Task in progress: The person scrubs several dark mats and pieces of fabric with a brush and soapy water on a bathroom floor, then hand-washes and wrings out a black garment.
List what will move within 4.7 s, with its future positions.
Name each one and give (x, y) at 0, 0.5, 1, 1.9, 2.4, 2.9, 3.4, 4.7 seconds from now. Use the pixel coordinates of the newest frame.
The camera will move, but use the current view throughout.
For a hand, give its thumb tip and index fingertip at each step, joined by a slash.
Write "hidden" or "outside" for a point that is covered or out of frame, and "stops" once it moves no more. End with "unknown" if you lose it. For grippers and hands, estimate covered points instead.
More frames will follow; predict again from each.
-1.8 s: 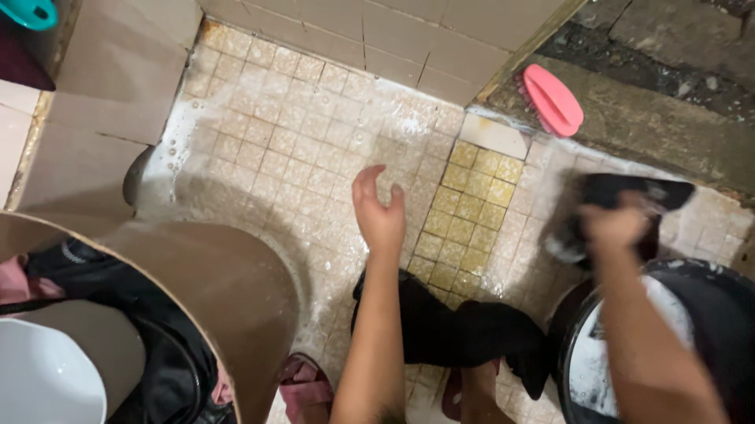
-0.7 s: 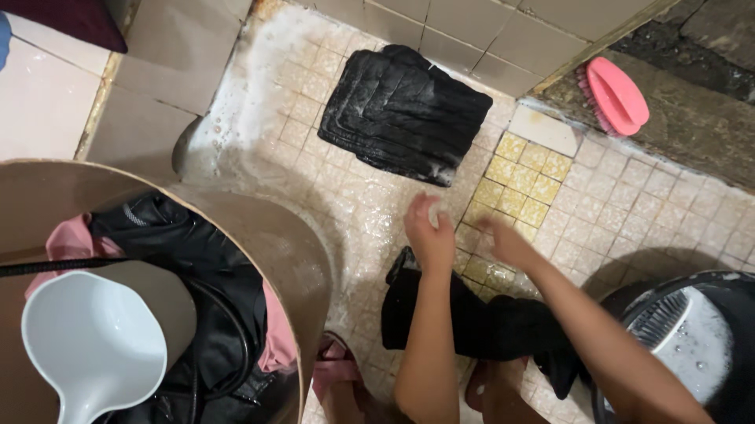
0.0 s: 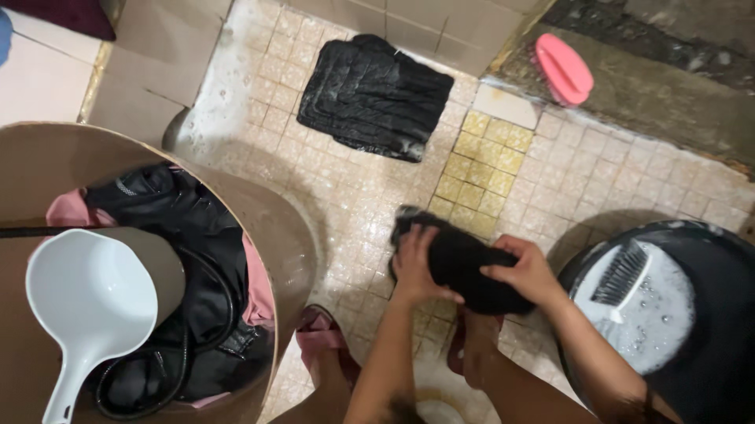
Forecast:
black mat with cream floral pattern: (460, 265) (474, 208) (479, 218) (464, 242) (446, 207) (427, 204) (421, 201) (428, 192)
white long-handled scrub brush: (622, 280) (622, 280) (622, 280) (622, 280) (622, 280) (622, 280) (630, 285) (405, 229)
left hand: (463, 298)/(432, 231) (394, 180)/(428, 157) (490, 207)/(489, 195) (376, 152)/(345, 126) (390, 270)/(405, 241) (393, 259)/(392, 253) (401, 264)/(402, 264) (360, 242)/(352, 204)
right hand: (486, 272)/(492, 261) (546, 230)/(560, 192) (520, 243)/(531, 216) (565, 170)/(572, 142) (500, 308)/(525, 309) (522, 304)/(533, 289) (601, 334)/(625, 340) (444, 264)/(448, 249)

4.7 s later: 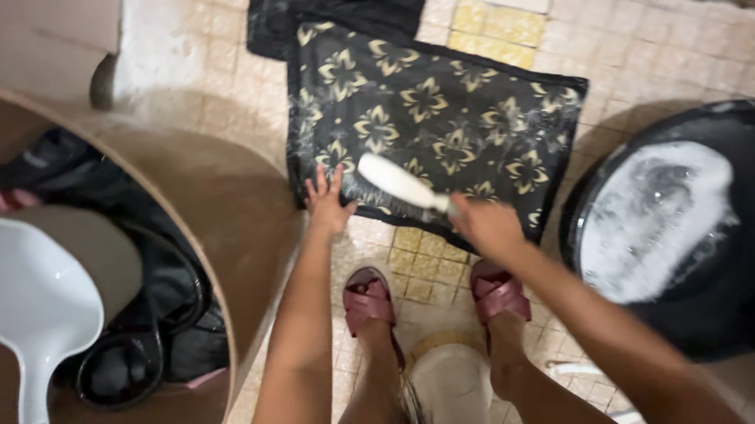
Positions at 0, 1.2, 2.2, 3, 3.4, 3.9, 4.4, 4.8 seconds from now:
white long-handled scrub brush: (405, 185) (364, 84) (328, 191) (385, 192) (435, 179) (448, 205) (440, 185) (489, 72)
left hand: (358, 207)/(341, 165) (319, 208)/(290, 179) (314, 201)/(279, 179) (332, 189)/(295, 167) (374, 186)/(342, 158) (408, 176)/(383, 147) (393, 160)/(368, 135) (403, 182)/(391, 156)
right hand: (456, 217)/(458, 200) (404, 130)/(411, 115) (370, 179)/(374, 173) (433, 208)/(443, 194) (488, 204)/(499, 190) (500, 220)/(506, 214) (480, 218)/(495, 204) (507, 126)/(524, 122)

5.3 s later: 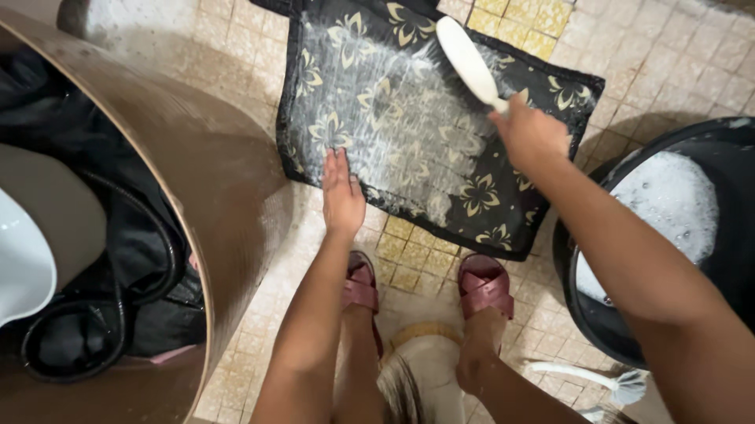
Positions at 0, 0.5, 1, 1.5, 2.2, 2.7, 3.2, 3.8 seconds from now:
white long-handled scrub brush: (471, 67) (434, 64) (387, 63) (357, 32) outside (338, 97) outside outside
left hand: (351, 176)/(338, 148) (343, 163)/(324, 141) (331, 140)/(303, 113) (297, 148)/(266, 129) (342, 170)/(319, 142) (349, 198)/(328, 151) (351, 194)/(330, 153) (346, 182)/(309, 138)
right hand: (485, 130)/(508, 126) (464, 115)/(488, 109) (425, 113)/(448, 104) (385, 67)/(416, 65) (416, 41)/(445, 38) (393, 119)/(401, 106) (401, 38)/(431, 35) (358, 30)/(373, 3)

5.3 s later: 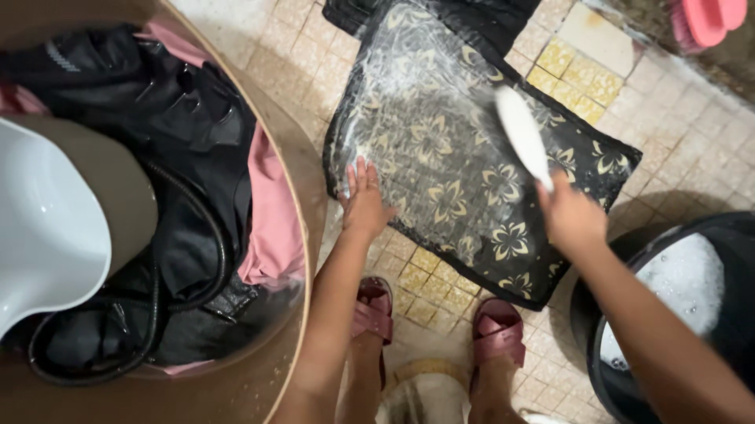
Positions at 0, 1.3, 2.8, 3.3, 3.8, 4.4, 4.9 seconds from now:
white long-handled scrub brush: (523, 135) (548, 79) (567, 293) (609, 190) (569, 302) (564, 252) (615, 134)
left hand: (397, 210)/(368, 160) (421, 227)/(434, 180) (456, 254)/(477, 201) stops
right hand: (539, 185)/(556, 185) (537, 128)/(552, 128) (551, 363)/(564, 338) (573, 261)/(599, 233) (554, 376)/(576, 344) (549, 329)/(566, 296) (582, 203)/(607, 176)

